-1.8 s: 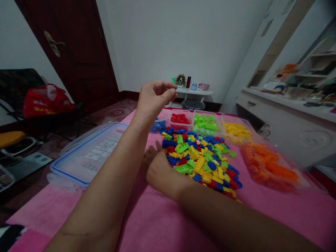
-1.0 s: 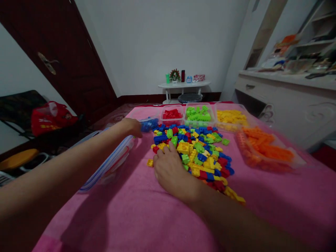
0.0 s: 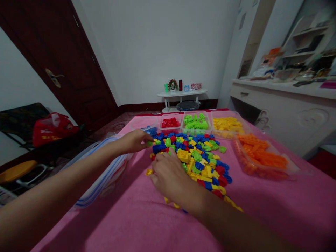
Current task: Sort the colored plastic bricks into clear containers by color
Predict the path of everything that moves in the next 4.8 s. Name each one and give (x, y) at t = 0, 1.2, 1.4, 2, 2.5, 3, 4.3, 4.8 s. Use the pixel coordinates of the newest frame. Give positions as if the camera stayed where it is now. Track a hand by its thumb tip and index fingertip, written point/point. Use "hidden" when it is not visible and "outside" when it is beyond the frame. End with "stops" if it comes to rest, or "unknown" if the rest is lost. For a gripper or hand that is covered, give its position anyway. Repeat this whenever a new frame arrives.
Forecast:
pile of mixed colored bricks: (195, 161) (190, 171) stops
long green brick: hidden hidden hidden (164, 157) (167, 153) (172, 135) hidden hidden
left hand: (150, 145)/(154, 145) (170, 156)/(176, 144) (170, 150)/(173, 139) (169, 155)/(170, 147) (165, 151)/(169, 149) (173, 126)/(173, 128) (163, 139)/(165, 136) (160, 137)/(161, 142)
right hand: (153, 169)/(156, 168) (185, 135)/(182, 134) (183, 142)/(177, 137) (199, 151)/(197, 149) (198, 153)/(189, 149) (175, 133)/(174, 128) (170, 139)/(166, 134) (173, 145)/(168, 145)

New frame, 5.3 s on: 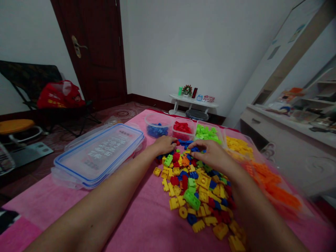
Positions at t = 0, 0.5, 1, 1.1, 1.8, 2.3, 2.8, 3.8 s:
long blue brick: hidden (155, 154) (151, 160) (148, 160) (148, 160) (148, 160) (148, 160) (162, 122)
small red brick: hidden hidden hidden hidden (181, 134) (176, 127) hidden hidden
left hand: (177, 145)/(180, 143) (166, 149)/(169, 146) (157, 154)/(161, 151) (162, 152)/(166, 148) (187, 127)/(189, 128) (175, 133)/(176, 132) (169, 150)/(175, 149) (163, 122)/(167, 116)
right hand: (194, 154)/(188, 149) (195, 152)/(191, 148) (193, 154)/(187, 150) (192, 154)/(187, 149) (201, 136)/(199, 133) (202, 138)/(198, 137) (198, 141)/(193, 142) (212, 136)/(206, 136)

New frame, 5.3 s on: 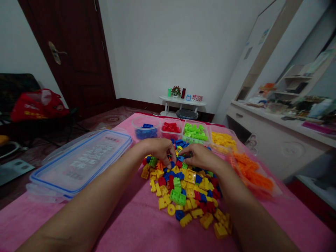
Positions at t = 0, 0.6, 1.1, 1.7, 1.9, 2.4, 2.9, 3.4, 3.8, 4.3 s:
handful of blue bricks: (171, 157) (181, 142) hidden hidden hidden (181, 140) (177, 145) (156, 112) hidden hidden
left hand: (170, 168)/(175, 164) (179, 128)/(186, 139) unknown
right hand: (187, 161)/(178, 155) (188, 142)/(183, 134) (201, 152)/(198, 150) (198, 157)/(199, 153) (194, 149)/(195, 150) (185, 141)/(180, 135) (182, 136)/(182, 128) (197, 125)/(195, 123) (197, 143)/(194, 139) (188, 150)/(184, 145)

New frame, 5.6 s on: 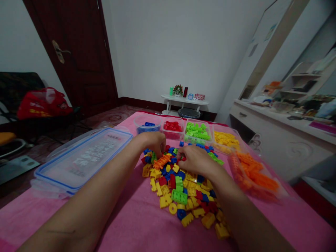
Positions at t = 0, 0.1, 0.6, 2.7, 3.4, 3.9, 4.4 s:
long orange brick: (162, 162) (162, 162) (162, 162) (162, 162) (162, 162) (173, 156) (245, 151)
handful of red bricks: (183, 158) (184, 158) (190, 135) (177, 126) hidden hidden hidden
right hand: (182, 162)/(178, 161) (185, 162)/(182, 162) (192, 132)/(191, 129) (202, 128)/(200, 119) (195, 143)/(191, 140) (181, 157)/(175, 157) (235, 144)/(238, 143)

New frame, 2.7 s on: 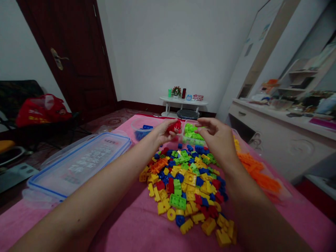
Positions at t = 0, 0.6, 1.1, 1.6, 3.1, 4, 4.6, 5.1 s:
long orange brick: (159, 165) (159, 165) (169, 159) (243, 151) (249, 156) stops
handful of green bricks: hidden hidden hidden hidden hidden (194, 163) (192, 140) (194, 135)
left hand: (179, 121)/(181, 122) (180, 142)/(178, 143) (175, 136)/(170, 141) (181, 145)/(179, 147) (182, 170)/(192, 170) (178, 162)/(183, 159) (189, 138)/(192, 133) (187, 139)/(190, 131)
right hand: (199, 129)/(197, 120) (193, 144)/(189, 142) (179, 159)/(172, 160) (234, 144)/(237, 143) (215, 166)/(212, 158) (197, 169)/(193, 164) (194, 131)/(187, 134) (194, 128)/(192, 130)

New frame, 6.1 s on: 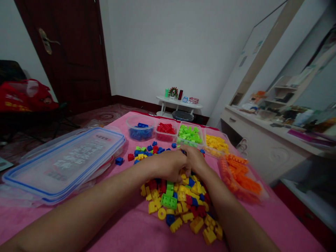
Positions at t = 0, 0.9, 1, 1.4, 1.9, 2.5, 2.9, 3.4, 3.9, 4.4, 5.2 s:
pile of mixed colored bricks: (178, 188) (178, 188) (178, 188) (178, 188) (178, 188) (178, 188) (178, 188) (173, 179) (169, 179) (164, 181) (165, 183)
handful of yellow bricks: hidden (179, 163) (176, 165) (175, 170) (194, 158) (193, 150) (216, 134) (214, 141) stops
left hand: (180, 181)/(190, 177) (174, 131)/(175, 132) (174, 132)/(175, 133) (175, 135)/(176, 136) (176, 139)/(177, 140) (182, 146)/(183, 145) (185, 157)/(188, 152) outside/(222, 231) (176, 179)/(179, 179) (166, 146)/(169, 147) (174, 152)/(173, 154)
right hand: (181, 156)/(176, 152) (172, 169)/(174, 165) (171, 172)/(174, 168) (174, 177)/(173, 177) (191, 165)/(185, 164) (191, 147)/(193, 145) (212, 126)/(215, 125) (206, 168)/(204, 155) (191, 172)/(193, 161) (177, 147)/(172, 147) (202, 157)/(197, 153)

